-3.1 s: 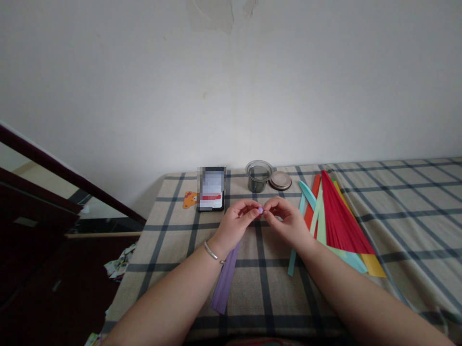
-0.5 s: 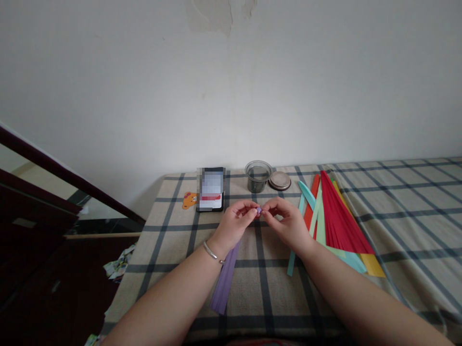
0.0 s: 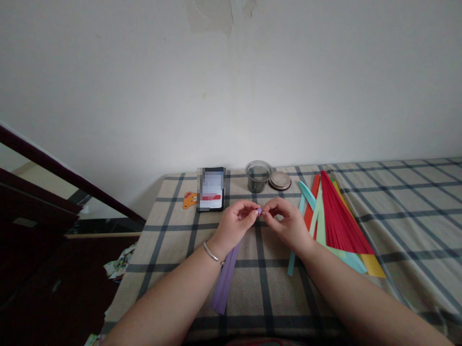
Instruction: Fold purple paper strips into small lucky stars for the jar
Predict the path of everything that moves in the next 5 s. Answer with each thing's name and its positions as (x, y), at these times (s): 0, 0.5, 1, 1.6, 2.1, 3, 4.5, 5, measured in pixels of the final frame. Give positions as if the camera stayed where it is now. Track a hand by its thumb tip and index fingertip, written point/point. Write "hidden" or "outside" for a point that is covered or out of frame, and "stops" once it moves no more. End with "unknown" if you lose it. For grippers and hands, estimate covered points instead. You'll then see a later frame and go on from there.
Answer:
small purple paper star: (259, 210) (261, 210) (261, 209) (261, 209) (261, 208) (277, 178) hidden hidden
left hand: (259, 211)/(259, 209) (260, 213)/(260, 211) (258, 210)/(260, 208) (256, 212)/(262, 207) (255, 210)/(257, 209) (248, 213)/(253, 198) (256, 213)/(254, 213) (262, 215)/(261, 213)
right hand: (263, 213)/(265, 215) (265, 212)/(265, 215) (265, 212)/(264, 213) (265, 213)/(266, 210) (264, 213)/(263, 209) (276, 178)/(278, 179) (257, 210)/(258, 211) (261, 206)/(260, 209)

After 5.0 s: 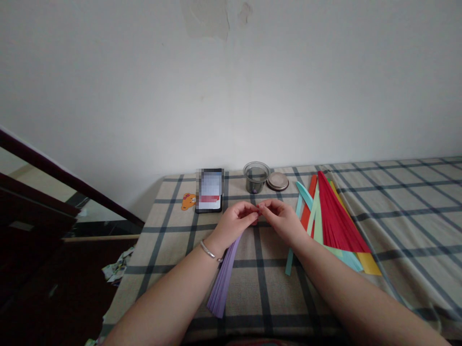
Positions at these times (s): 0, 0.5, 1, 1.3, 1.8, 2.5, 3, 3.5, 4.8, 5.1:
single purple paper strip: hidden hidden (241, 246) (272, 263) (273, 266) (266, 261) (242, 257) (242, 256) (257, 210) (253, 222)
bundle of purple paper strips: (224, 271) (224, 273) (220, 277) (222, 278) (222, 278) (221, 279) (217, 282) stops
left hand: (260, 215)/(259, 213) (257, 212)/(257, 211) (254, 210)/(256, 210) (253, 211)/(257, 208) (254, 210)/(255, 212) (250, 210)/(251, 200) (257, 216)/(259, 217) (256, 215)/(256, 221) (257, 212)/(257, 211) (253, 207)/(251, 206)
right hand: (259, 206)/(258, 210) (258, 209)/(256, 209) (259, 208)/(254, 209) (261, 210)/(259, 213) (260, 213)/(258, 218) (262, 207)/(264, 209) (266, 206)/(268, 214) (258, 213)/(262, 222) (258, 211)/(256, 212) (259, 213)/(256, 209)

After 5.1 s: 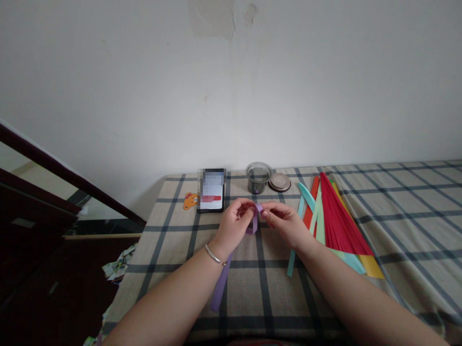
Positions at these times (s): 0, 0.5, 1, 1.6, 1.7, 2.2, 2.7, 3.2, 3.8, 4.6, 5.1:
single purple paper strip: (255, 222) (251, 231) (247, 244) (245, 235) (243, 236) (239, 242) (243, 237) (258, 209) (260, 212) stops
right hand: (262, 213)/(258, 209) (261, 214)/(259, 213) (263, 209)/(264, 210) (263, 209)/(260, 208) (264, 209)/(259, 209) (264, 212)/(258, 200) (263, 211)/(260, 207) (262, 211)/(260, 209) (262, 210)/(262, 212) (265, 209)/(265, 214) (261, 212)/(258, 213)

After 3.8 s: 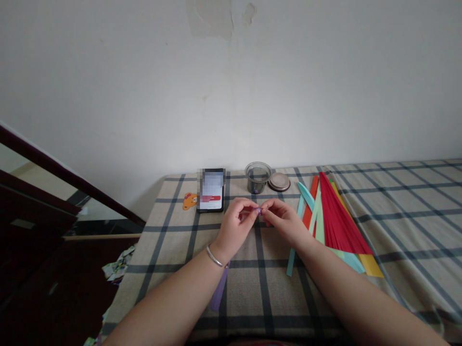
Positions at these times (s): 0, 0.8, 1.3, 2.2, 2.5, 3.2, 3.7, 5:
single purple paper strip: (259, 211) (260, 211) (260, 214) (263, 211) (254, 242) (246, 245) (249, 245) (249, 238)
left hand: (257, 210)/(257, 209) (255, 212)/(257, 209) (256, 212)/(257, 212) (262, 216)/(259, 207) (260, 218)/(261, 213) (262, 215)/(260, 218) (264, 217)/(260, 212) (261, 213)/(258, 222)
right hand: (261, 210)/(262, 212) (264, 208)/(264, 214) (261, 212)/(258, 213) (265, 208)/(271, 212) (262, 211)/(266, 215) (266, 207)/(273, 214) stops

